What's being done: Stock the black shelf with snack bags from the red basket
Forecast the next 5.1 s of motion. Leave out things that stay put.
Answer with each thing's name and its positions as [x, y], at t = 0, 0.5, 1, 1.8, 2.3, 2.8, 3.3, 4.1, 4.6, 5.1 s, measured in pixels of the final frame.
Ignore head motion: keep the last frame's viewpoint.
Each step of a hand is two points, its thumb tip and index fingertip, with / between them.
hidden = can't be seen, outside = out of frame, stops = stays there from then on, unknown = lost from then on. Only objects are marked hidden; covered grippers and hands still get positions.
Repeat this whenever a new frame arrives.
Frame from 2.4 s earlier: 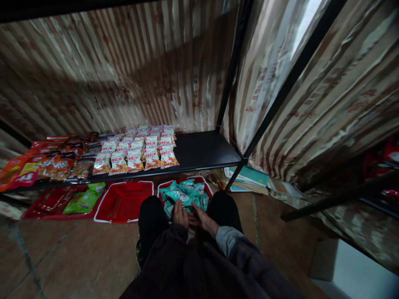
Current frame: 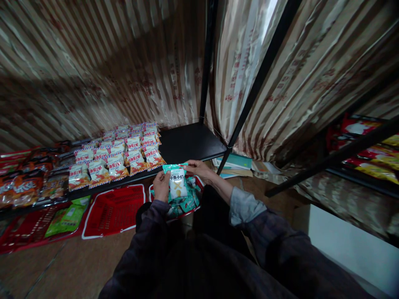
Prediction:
teal and white snack bag: [177, 180] [181, 178] [176, 171] [182, 159] [179, 161] [179, 161] [180, 162] [179, 160] [171, 163] [174, 170]
left hand: [171, 171]/[170, 172] [175, 169]/[175, 170] [168, 160]/[169, 165] [183, 173]/[181, 171] [178, 172]/[176, 170] [177, 173]/[175, 170] [176, 174]/[169, 165] [178, 162]/[170, 157] [167, 164]/[166, 161] unknown
right hand: [183, 168]/[183, 168] [185, 163]/[185, 165] [184, 175]/[181, 169] [186, 161]/[187, 160] [183, 174]/[183, 160] [184, 173]/[184, 160] [184, 176]/[185, 164] [189, 177]/[185, 162] [188, 177]/[189, 169] [188, 177]/[190, 177]

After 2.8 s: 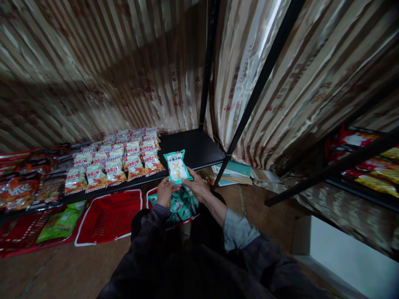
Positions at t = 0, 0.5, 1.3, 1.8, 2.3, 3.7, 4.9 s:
teal and white snack bag: [177, 167] [178, 168] [177, 167] [169, 170] [172, 176] [183, 176] [182, 184]
left hand: [175, 180]/[173, 176] [174, 180]/[168, 171] [176, 169]/[169, 163] [165, 171]/[164, 167] unknown
right hand: [182, 180]/[183, 167] [182, 183]/[183, 171] [186, 184]/[183, 169] [186, 184]/[187, 176] [186, 184]/[188, 184] [190, 164]/[191, 167] [185, 164]/[183, 164]

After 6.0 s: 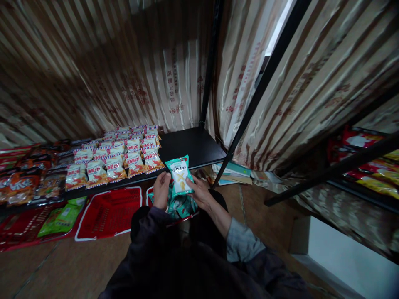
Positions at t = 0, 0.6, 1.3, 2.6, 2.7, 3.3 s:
teal and white snack bag: [180, 175] [178, 177] [185, 178] [186, 160] [182, 154] [176, 135]
left hand: [170, 175]/[169, 172] [172, 167]/[171, 171] [181, 169]/[179, 171] [186, 161]/[183, 159] [182, 155]/[179, 154] [174, 138]/[170, 137]
right hand: [186, 179]/[183, 176] [186, 186]/[186, 177] [191, 188]/[190, 179] [191, 153]/[191, 153] [189, 151]/[189, 148] [179, 140]/[181, 133]

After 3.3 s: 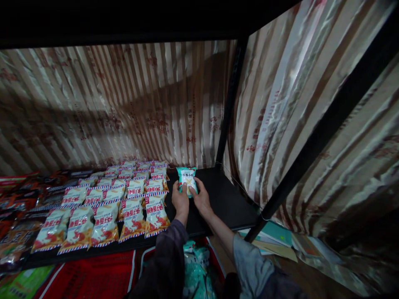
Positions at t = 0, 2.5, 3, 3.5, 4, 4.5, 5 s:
teal and white snack bag: [187, 181] [177, 172] stops
teal and white snack bag: hidden hidden hidden hidden hidden [189, 283] outside
left hand: [185, 185]/[179, 181] [151, 166]/[152, 167] unknown
right hand: [191, 188]/[194, 178] [165, 172]/[167, 167] [164, 172]/[167, 167] [168, 174]/[169, 169] [193, 273]/[189, 271] [209, 271]/[207, 263] [201, 274]/[194, 262]

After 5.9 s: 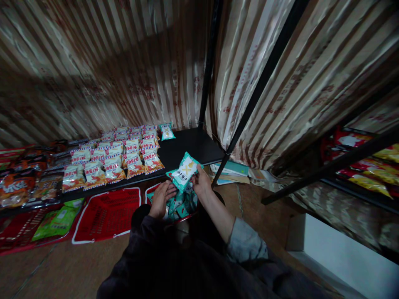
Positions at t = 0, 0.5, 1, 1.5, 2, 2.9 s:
teal and white snack bag: [184, 173] [183, 173] [181, 181] [186, 176] [180, 172] [186, 184]
left hand: [170, 180]/[171, 183] [175, 183]/[172, 185] [169, 167]/[166, 170] [175, 164]/[175, 167] [180, 173]/[179, 173] [185, 186]/[185, 182]
right hand: [196, 164]/[197, 166] [196, 170]/[198, 174] [185, 195]/[189, 198] [185, 191]/[188, 193] [191, 188]/[189, 189] [195, 167]/[193, 169]

